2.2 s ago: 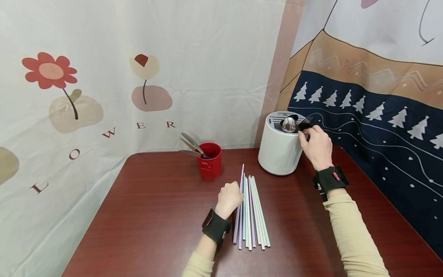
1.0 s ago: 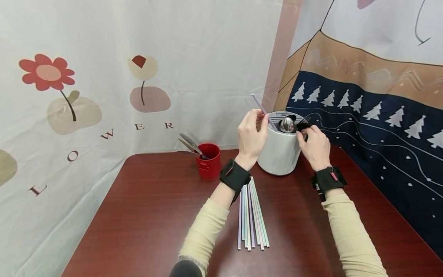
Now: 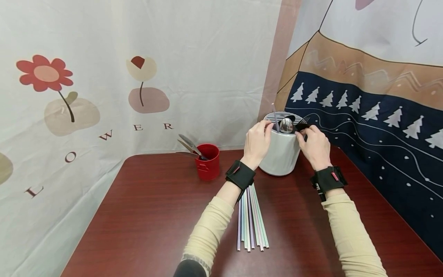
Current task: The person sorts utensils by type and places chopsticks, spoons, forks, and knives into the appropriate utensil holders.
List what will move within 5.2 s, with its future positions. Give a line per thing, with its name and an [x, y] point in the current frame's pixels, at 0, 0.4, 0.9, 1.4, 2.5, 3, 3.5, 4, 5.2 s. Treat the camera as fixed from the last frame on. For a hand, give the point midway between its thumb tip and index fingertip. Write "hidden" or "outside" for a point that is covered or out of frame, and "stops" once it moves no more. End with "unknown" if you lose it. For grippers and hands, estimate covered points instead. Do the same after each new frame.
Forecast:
purple chopstick: [239, 215] [239, 215] [239, 215] [239, 215] [239, 218] [240, 202] [245, 175] [255, 145] [267, 120]
left hand: [274, 123] [267, 141] [258, 163] [248, 181] [242, 202] [242, 187] [246, 167] [256, 143] [269, 120]

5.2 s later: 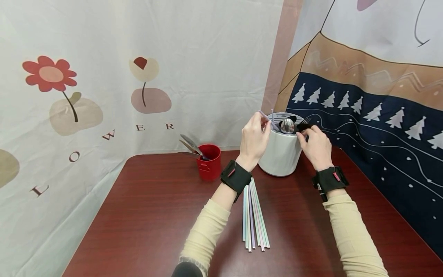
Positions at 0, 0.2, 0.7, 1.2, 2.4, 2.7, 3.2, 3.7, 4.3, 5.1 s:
light blue chopstick: [244, 210] [244, 210] [244, 210] [244, 210] [244, 210] [243, 209] [242, 203] [243, 184] [249, 158] [264, 127]
left hand: [270, 121] [272, 119] [273, 121] [266, 138] [243, 197] [245, 198] [245, 195] [245, 177] [249, 155] [266, 129]

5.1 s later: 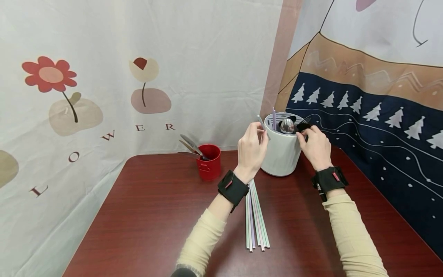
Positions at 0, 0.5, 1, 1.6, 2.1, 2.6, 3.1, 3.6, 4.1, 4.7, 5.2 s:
light blue chopstick: [264, 127] [270, 121] [275, 121] [279, 123] stops
pale green chopstick: [247, 214] [247, 214] [247, 214] [247, 214] [247, 214] [247, 214] [247, 214] [247, 214] [245, 211] [246, 196] [254, 168]
left hand: [266, 129] [274, 123] [277, 127] [270, 149] [258, 168] [246, 189] [246, 199] [248, 200] [248, 198] [249, 183] [256, 162]

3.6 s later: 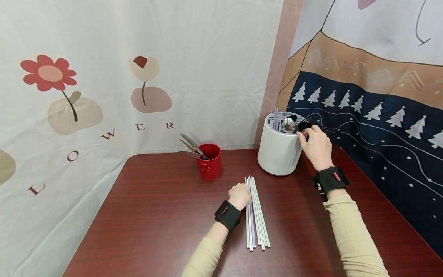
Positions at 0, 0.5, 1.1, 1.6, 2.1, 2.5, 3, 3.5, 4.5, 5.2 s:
pale green chopstick: [248, 213] [245, 210] [247, 196] [255, 168] [264, 139] [268, 126] [270, 120] [273, 114] stops
left hand: [249, 199] [248, 197] [250, 183] [257, 161] [266, 137] [270, 126] [273, 121] [275, 116] [277, 116] [272, 141]

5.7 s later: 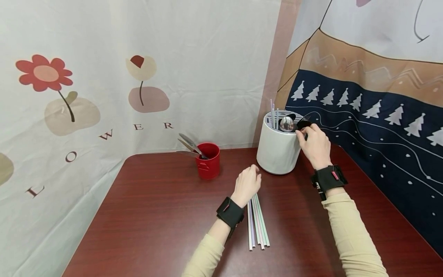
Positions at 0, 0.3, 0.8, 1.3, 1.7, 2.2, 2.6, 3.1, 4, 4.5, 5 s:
pale pink chopstick: [249, 215] [249, 215] [249, 215] [249, 215] [249, 215] [249, 214] [248, 208] [251, 195] [261, 155] [261, 128] [265, 122]
left hand: [260, 174] [252, 186] [249, 200] [249, 196] [251, 201] [252, 201] [252, 198] [253, 187] [261, 154] [265, 132] [268, 123]

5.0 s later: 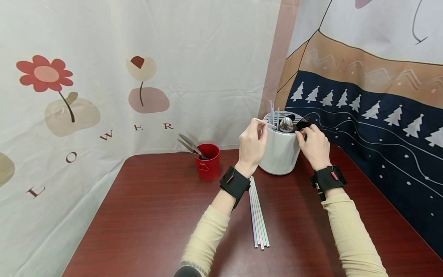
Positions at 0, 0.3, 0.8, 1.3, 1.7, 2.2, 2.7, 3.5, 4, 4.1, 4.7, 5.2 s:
pale pink chopstick: [265, 123] [267, 118] [267, 117] [289, 109] stops
purple chopstick: [253, 213] [253, 213] [253, 213] [253, 213] [253, 213] [253, 213] [253, 213] [253, 213] [251, 214] [250, 213] [250, 197] [255, 174]
left hand: [268, 124] [269, 119] [269, 119] [270, 130] [264, 143] [254, 167] [247, 192] [252, 200] [252, 201] [252, 202] [250, 187] [255, 171]

